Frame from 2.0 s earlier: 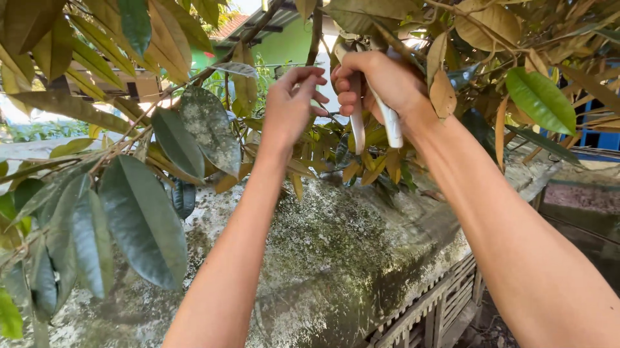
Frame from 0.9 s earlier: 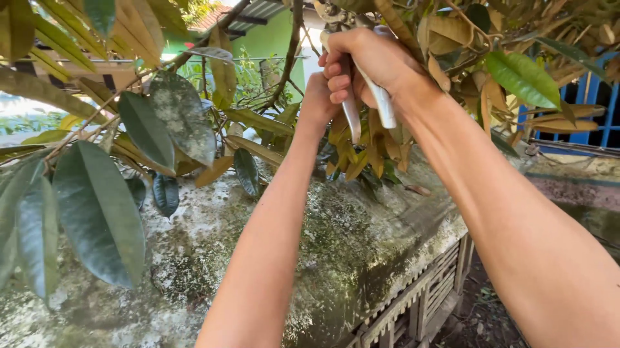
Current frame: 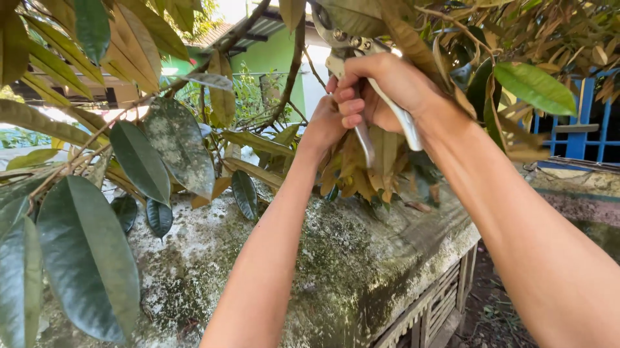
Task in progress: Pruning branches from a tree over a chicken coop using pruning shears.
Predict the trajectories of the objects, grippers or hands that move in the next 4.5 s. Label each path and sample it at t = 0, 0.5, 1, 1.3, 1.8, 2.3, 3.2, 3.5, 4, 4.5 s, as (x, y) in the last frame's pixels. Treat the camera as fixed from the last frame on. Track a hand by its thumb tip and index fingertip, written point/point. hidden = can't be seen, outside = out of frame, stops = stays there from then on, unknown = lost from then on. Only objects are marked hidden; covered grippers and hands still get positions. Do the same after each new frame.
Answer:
silver pruning shears: (360, 66) (368, 61) (337, 67) (317, 60) (312, 62) (327, 81) (506, 203) (597, 246) outside outside
small leafy twig: (368, 159) (348, 171) (334, 183) (321, 192) (317, 200) (327, 212) (420, 283) (496, 330) outside outside
left hand: (355, 105)/(356, 95) (335, 113)/(336, 126) (322, 117)/(317, 129) (317, 123)/(319, 134) (315, 127)/(319, 131) (317, 139)/(317, 144) (415, 205)/(414, 215) (484, 253)/(483, 261) outside outside
right hand: (343, 82)/(338, 87) (353, 77)/(345, 82) (314, 77)/(312, 84) (305, 59)/(293, 73) (300, 69)/(294, 78) (312, 88)/(304, 102) (470, 209)/(462, 211) (565, 263)/(549, 257) outside outside

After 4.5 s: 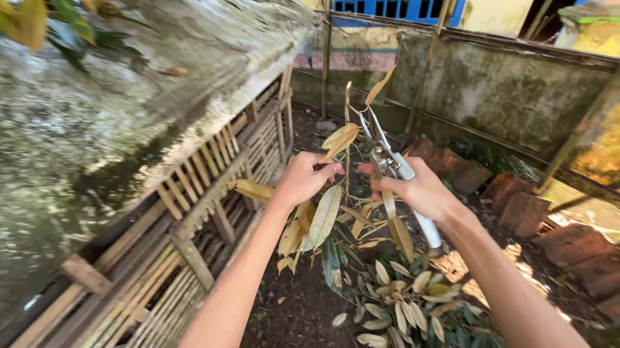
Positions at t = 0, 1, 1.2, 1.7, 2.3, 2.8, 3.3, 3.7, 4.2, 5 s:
silver pruning shears: (389, 166) (472, 219) (476, 223) (475, 230) (476, 230) (481, 226) (464, 190) (439, 157) (391, 117) (242, 120)
small leafy twig: (334, 213) (417, 250) (425, 255) (436, 256) (428, 259) (428, 259) (428, 259) (428, 259) (428, 259) hidden
left hand: (336, 167)/(338, 168) (433, 221)/(432, 222) (438, 222)/(439, 225) (438, 230)/(438, 230) (438, 237)/(430, 227) (425, 224)/(426, 224) (406, 200)/(398, 209) (372, 167)/(370, 149) (309, 112)/(301, 97) (38, 150)/(54, 121)
right hand: (378, 186)/(365, 175) (457, 234)/(447, 214) (461, 234)/(453, 219) (462, 235)/(456, 227) (467, 231)/(462, 231) (474, 231)/(467, 230) (458, 196)/(448, 192) (433, 169)/(419, 158) (386, 133)/(368, 121) (235, 147)/(211, 128)

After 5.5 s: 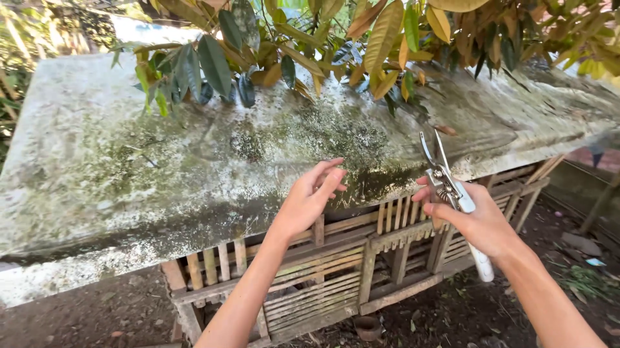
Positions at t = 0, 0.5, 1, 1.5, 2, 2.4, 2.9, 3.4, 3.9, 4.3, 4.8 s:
silver pruning shears: (447, 191) (466, 182) (502, 206) (560, 207) (606, 214) outside outside (611, 159) (567, 136) (557, 128) (550, 115)
left hand: (337, 172)/(341, 158) (344, 161)/(345, 146) (358, 182)/(352, 165) (393, 187)/(384, 194) (420, 181)/(428, 172) (456, 184)/(457, 157) (486, 174)/(477, 155) (466, 135)/(464, 123) (463, 113)/(461, 104) (460, 110)/(457, 102) (461, 96)/(458, 90)
right hand: (432, 207)/(418, 186) (448, 202)/(434, 180) (486, 229)/(466, 203) (540, 230)/(519, 202) (591, 234)/(564, 208) outside/(594, 215) outside/(607, 209) (591, 175)/(574, 159) (550, 147)/(541, 135) (542, 139)/(533, 129) (534, 123)/(526, 114)

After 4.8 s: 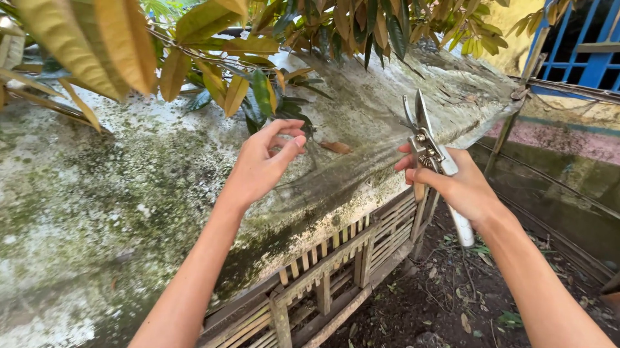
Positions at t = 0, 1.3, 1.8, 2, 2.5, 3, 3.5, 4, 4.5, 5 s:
silver pruning shears: (432, 157) (382, 106) (381, 88) (387, 82) (411, 59) (401, 56) (385, 53) (378, 39) (381, 32) (382, 30)
large leafy tree branch: hidden (337, 3) (337, 3) (337, 3) (337, 3) (337, 3) (337, 3) (337, 3) outside outside
left hand: (302, 139)/(301, 124) (302, 97)/(297, 89) (321, 71)/(318, 63) (329, 64)/(326, 57) (338, 35)/(324, 32) (324, 26)/(318, 30) (304, 7)/(304, 11) (320, 1)/outside outside outside
right hand: (413, 173)/(402, 154) (373, 118)/(365, 109) (371, 100)/(365, 90) (378, 93)/(372, 84) (405, 68)/(397, 60) (395, 65)/(387, 61) (378, 62)/(370, 55) (370, 48)/(363, 40) (373, 42)/(368, 41) (374, 40)/(369, 36)

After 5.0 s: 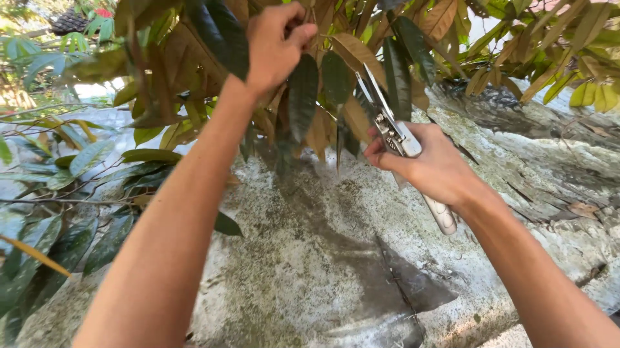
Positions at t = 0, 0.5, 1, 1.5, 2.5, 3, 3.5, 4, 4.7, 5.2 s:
silver pruning shears: (397, 138) (353, 150) (379, 85) (428, 51) (480, 75) (494, 86) (505, 88) (504, 94) (508, 97) (534, 96)
large leafy tree branch: (286, 63) (216, 72) (238, 102) (263, 108) (222, 79) (336, 97) (359, 82) (468, 14) (416, 54) (408, 53)
left hand: (311, 27)/(303, 24) (235, 8)/(244, 5) (288, 65)/(285, 52) (348, 103)/(346, 65) outside (371, 108)/(349, 35) (383, 129)/(380, 85) (445, 10)/outside outside outside
right hand: (375, 161)/(370, 147) (332, 172)/(333, 166) (341, 110)/(346, 88) (389, 76)/(389, 46) (444, 95)/(446, 71) (460, 101)/(461, 82) (472, 102)/(471, 82) (475, 106)/(467, 85) (475, 108)/(474, 91) (503, 112)/(500, 93)

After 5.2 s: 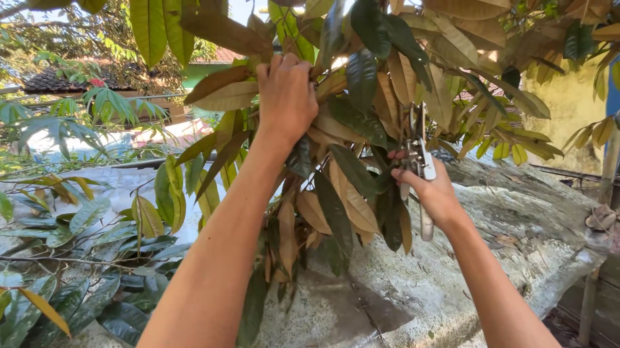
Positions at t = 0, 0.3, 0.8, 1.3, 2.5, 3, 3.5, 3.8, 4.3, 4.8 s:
silver pruning shears: (418, 162) (429, 165) (434, 171) (449, 186) (476, 195) (475, 218) (498, 257) (488, 263) (479, 277) (457, 260)
large leafy tree branch: (310, 140) (306, 145) (320, 159) (331, 157) (504, 176) (486, 129) outside stops
left hand: (311, 85)/(309, 73) (304, 86)/(304, 76) (336, 110)/(332, 100) (357, 129)/(352, 123) (391, 147)/(384, 139) (360, 131)/(353, 100) (528, 233)/(502, 223) (547, 255)/(510, 257) (500, 255)/(491, 258) (418, 213)/(410, 209)
right hand: (399, 174)/(397, 160) (408, 178)/(403, 161) (412, 183)/(413, 169) (424, 191)/(423, 183) (460, 202)/(460, 175) (474, 234)/(473, 202) (502, 272)/(482, 224) (502, 281)/(478, 242) (499, 302)/(462, 260) (473, 282)/(458, 240)

